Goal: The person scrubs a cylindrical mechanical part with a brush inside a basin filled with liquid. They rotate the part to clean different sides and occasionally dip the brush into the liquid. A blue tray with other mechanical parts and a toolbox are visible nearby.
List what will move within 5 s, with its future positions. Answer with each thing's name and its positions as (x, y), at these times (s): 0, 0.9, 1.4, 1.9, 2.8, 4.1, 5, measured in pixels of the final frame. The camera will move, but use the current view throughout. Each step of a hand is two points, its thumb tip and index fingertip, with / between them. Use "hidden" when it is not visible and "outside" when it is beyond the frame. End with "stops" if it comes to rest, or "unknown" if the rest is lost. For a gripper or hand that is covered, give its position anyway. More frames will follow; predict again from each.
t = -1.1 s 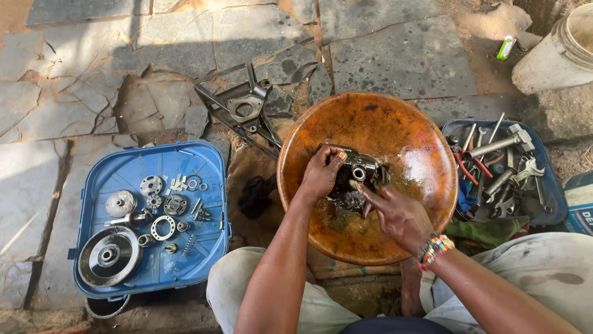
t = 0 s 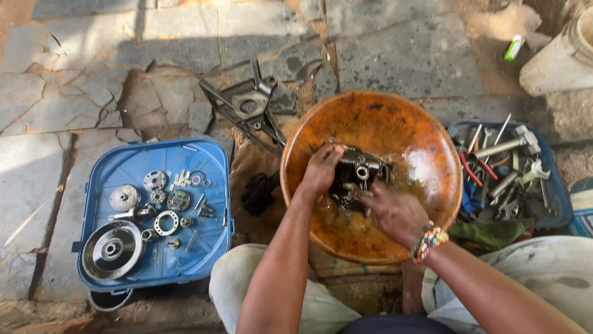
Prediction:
dark cylindrical metal part: (359, 172) (357, 168) (352, 165) (347, 168) (333, 161) (335, 171) (322, 174)
thin pale-handled brush: (359, 192) (368, 212) (351, 216) (374, 216) (374, 216) (382, 190) (344, 204)
left hand: (340, 157)/(344, 156) (371, 177)/(327, 143) (365, 173)/(330, 146) (359, 183)/(323, 149) (350, 173)/(307, 143) (333, 191)/(317, 143) (322, 193)/(308, 145)
right hand: (375, 209)/(359, 201) (381, 217)/(373, 209) (360, 225)/(350, 213) (367, 184)/(364, 181) (354, 174)/(354, 173) (387, 200)/(371, 187) (346, 213)/(344, 215)

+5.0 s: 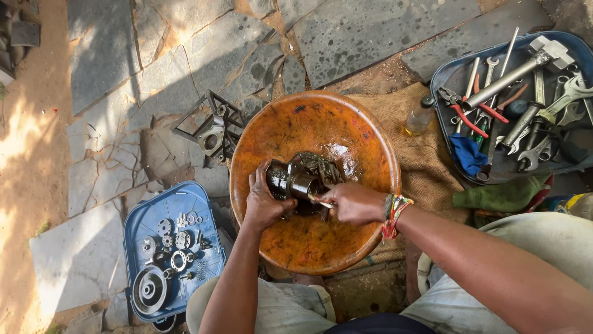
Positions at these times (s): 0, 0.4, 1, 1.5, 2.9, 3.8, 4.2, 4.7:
thin pale-handled brush: (326, 204) (334, 211) (321, 185) (322, 180) (320, 178) (316, 190) stops
right hand: (339, 208)/(339, 209) (324, 204)/(313, 195) (328, 196)/(327, 196) (316, 192)/(318, 189) (325, 193)/(321, 192) (320, 197)/(325, 202) (328, 201)/(321, 199) (330, 202)/(344, 210)

